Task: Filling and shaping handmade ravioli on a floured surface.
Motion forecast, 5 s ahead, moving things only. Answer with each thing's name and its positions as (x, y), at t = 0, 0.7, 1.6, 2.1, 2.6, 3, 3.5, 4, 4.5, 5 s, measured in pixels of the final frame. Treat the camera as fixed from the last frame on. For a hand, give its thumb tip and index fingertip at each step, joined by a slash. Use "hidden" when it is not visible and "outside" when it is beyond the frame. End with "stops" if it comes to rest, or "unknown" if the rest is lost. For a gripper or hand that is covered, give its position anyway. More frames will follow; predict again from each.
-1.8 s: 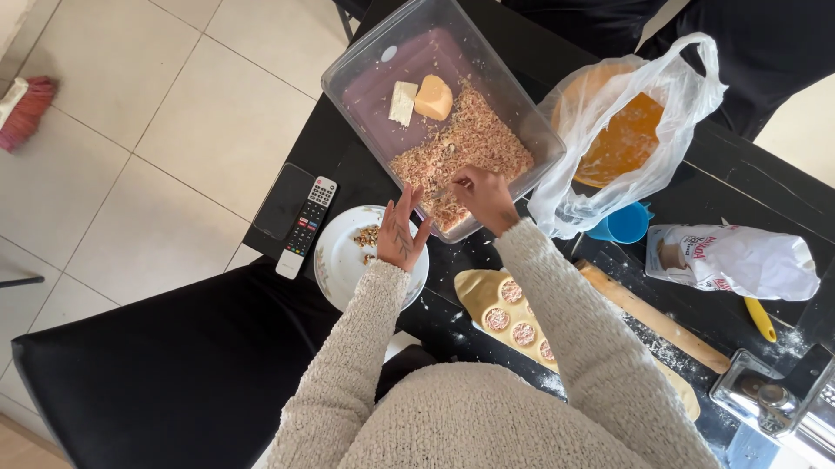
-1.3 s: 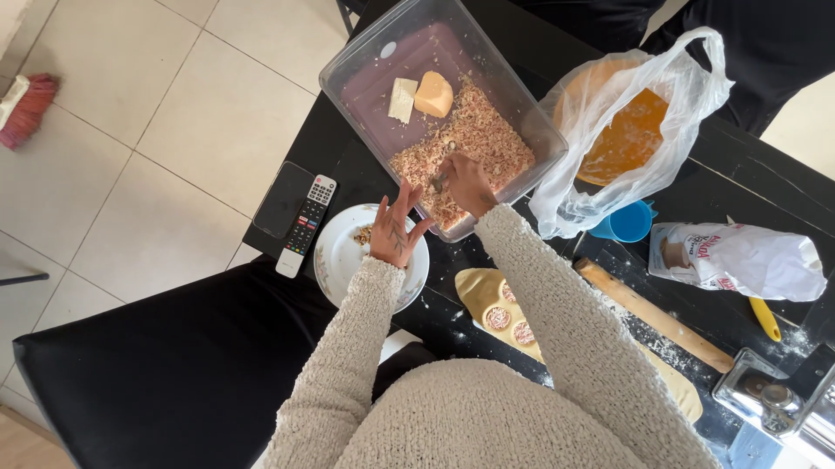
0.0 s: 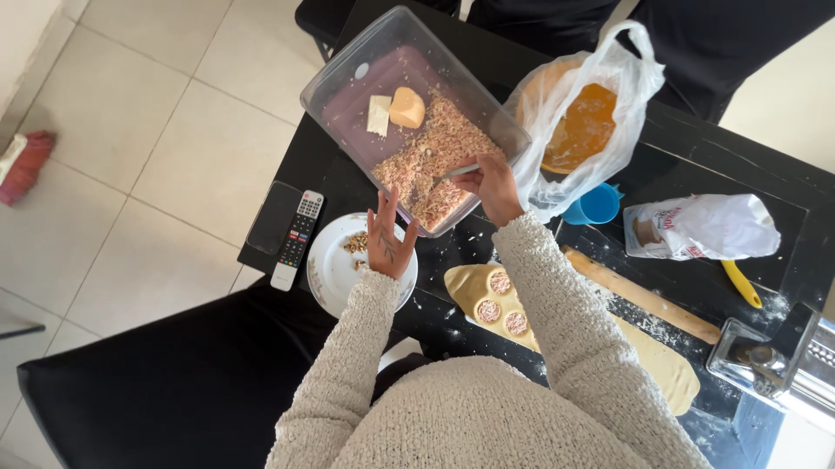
metal spoon: (447, 175) (473, 195) (567, 319) (563, 322) (567, 326) stops
left hand: (417, 222)/(393, 188) (405, 252)/(403, 220) (488, 306)/(495, 274) (518, 353)/(541, 316) (534, 340)/(562, 317) (537, 341)/(560, 314) (536, 341)/(556, 312) (532, 341)/(556, 312) (541, 338)/(559, 308) (536, 336)/(547, 306)
right hand: (483, 154)/(466, 165) (517, 188)/(500, 189) (606, 333)/(592, 328) (596, 334)/(583, 328) (593, 332)/(579, 326) (591, 332)/(576, 326) (596, 332)/(577, 328) (604, 336)/(583, 334) stops

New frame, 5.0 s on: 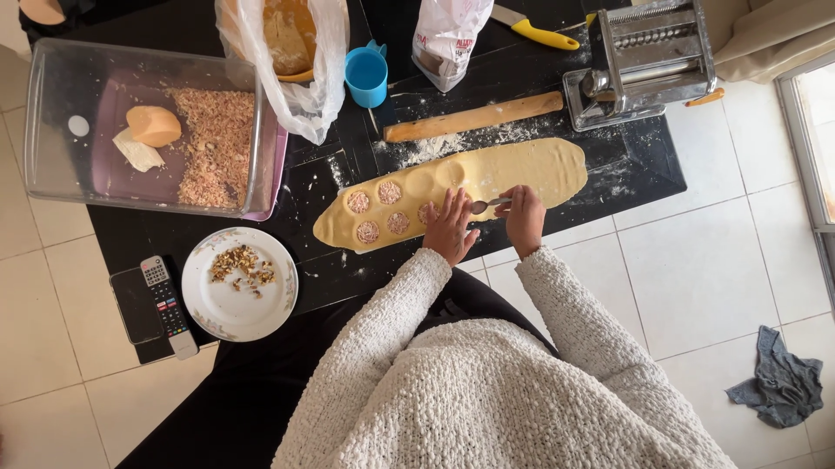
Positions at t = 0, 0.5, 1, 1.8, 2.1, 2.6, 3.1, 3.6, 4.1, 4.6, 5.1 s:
metal spoon: (492, 203) (491, 199) (493, 201) (467, 181) (448, 189) (331, 200) hidden hidden hidden hidden hidden
left hand: (476, 232)/(466, 199) (459, 206)/(465, 188) (462, 194)/(460, 181) (445, 206)/(444, 182) (434, 208)/(435, 191) (346, 225)/(342, 216) (244, 234)/(234, 230) (269, 240)/(256, 234) (311, 234)/(299, 224) (417, 257)/(416, 250) (413, 273)/(414, 266)
right hand: (519, 186)/(505, 195) (526, 186)/(510, 192) (534, 190)/(515, 194) (496, 191)/(489, 184) (466, 200)/(463, 193) (362, 213)/(359, 209) (234, 244)/(218, 239) (261, 236)/(244, 229) (420, 198)/(417, 190) (468, 255)/(471, 252) (461, 248)/(463, 245)

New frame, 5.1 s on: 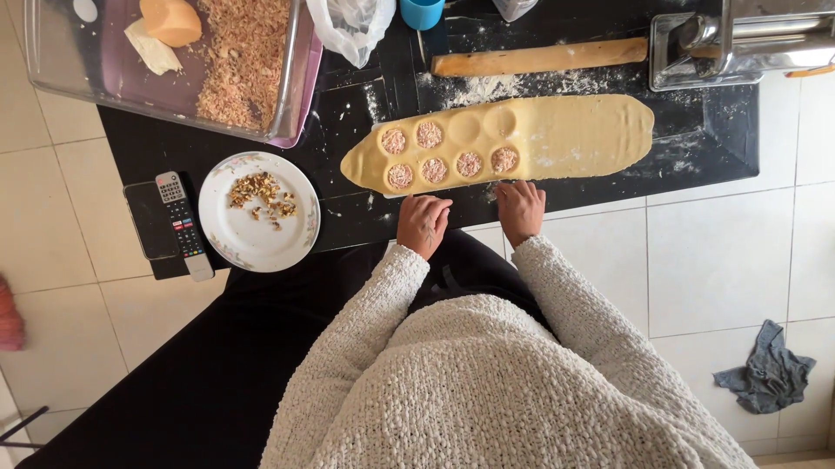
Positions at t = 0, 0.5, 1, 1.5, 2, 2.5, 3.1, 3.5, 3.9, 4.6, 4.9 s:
right hand: (496, 190)/(499, 186) (492, 196)/(493, 192) (492, 199)/(495, 200) (509, 175)/(510, 173) (508, 176)/(513, 177) (516, 191)/(519, 191) (489, 192)/(504, 185) (496, 177)/(514, 175) (504, 182)/(511, 182) (479, 208)/(494, 168) (489, 206)/(504, 172)

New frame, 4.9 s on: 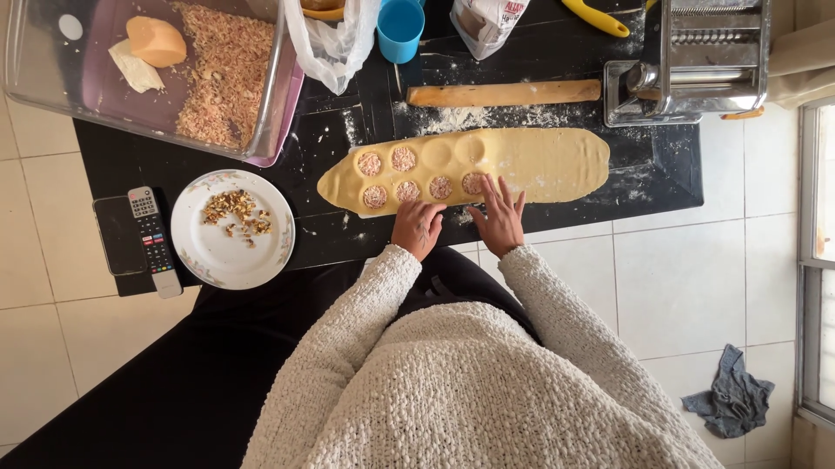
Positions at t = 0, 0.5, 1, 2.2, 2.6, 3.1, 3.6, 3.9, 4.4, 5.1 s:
left hand: (439, 216)/(442, 207) (455, 218)/(449, 180) (454, 221)/(459, 185) (466, 219)/(470, 187) (464, 220)/(471, 187) (474, 224)/(472, 190) (472, 227)/(468, 189) (473, 230)/(470, 193) (461, 224)/(463, 194) (457, 223)/(456, 189)
right hand: (469, 210)/(484, 177) (465, 214)/(471, 184) (468, 221)/(471, 195) (500, 219)/(491, 183) (500, 215)/(488, 187) (502, 213)/(490, 182) (502, 219)/(483, 188) (502, 216)/(490, 182) (501, 218)/(486, 193) (499, 222)/(476, 199)

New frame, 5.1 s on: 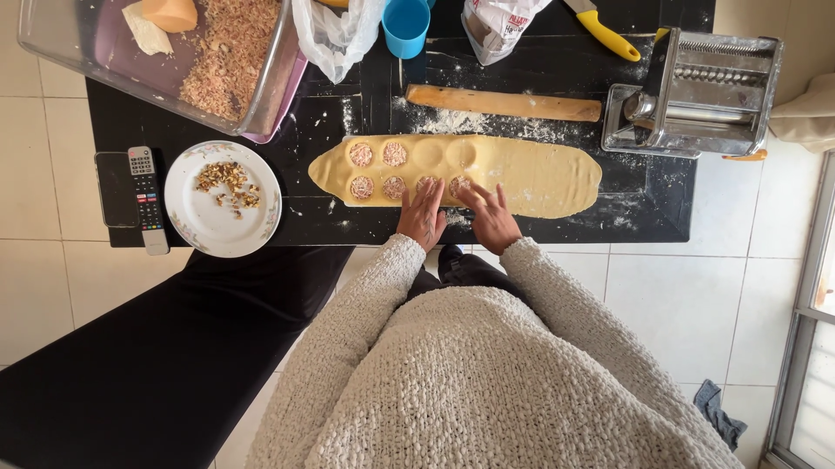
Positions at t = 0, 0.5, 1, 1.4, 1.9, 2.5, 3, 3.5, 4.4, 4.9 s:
left hand: (439, 213)/(440, 178) (448, 207)/(444, 168) (449, 198)/(452, 160) (446, 208)/(438, 167) (439, 215)/(448, 188) (439, 208)/(449, 184) (449, 213)/(457, 186) (438, 202)/(444, 165) (447, 211)/(458, 175) (444, 212)/(455, 179)
right hand: (480, 218)/(459, 191) (475, 215)/(475, 205) (472, 215)/(462, 204) (479, 211)/(478, 208) (472, 194)/(464, 188) (474, 207)/(460, 189) (473, 207)/(462, 184) (475, 202)/(467, 175) stops

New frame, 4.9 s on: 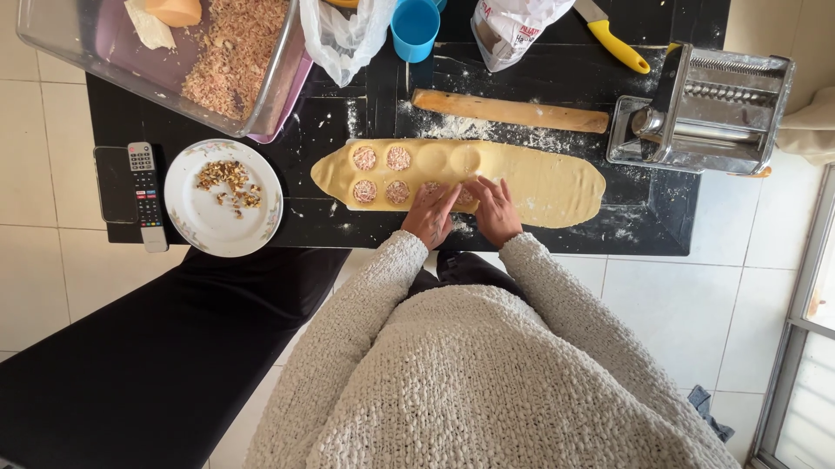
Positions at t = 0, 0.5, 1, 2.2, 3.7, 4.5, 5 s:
right hand: (482, 205)/(472, 183) (483, 210)/(473, 192) (482, 215)/(468, 200) (486, 211)/(470, 192) (482, 203)/(467, 181) (483, 203)/(470, 181) (492, 202)/(482, 179)

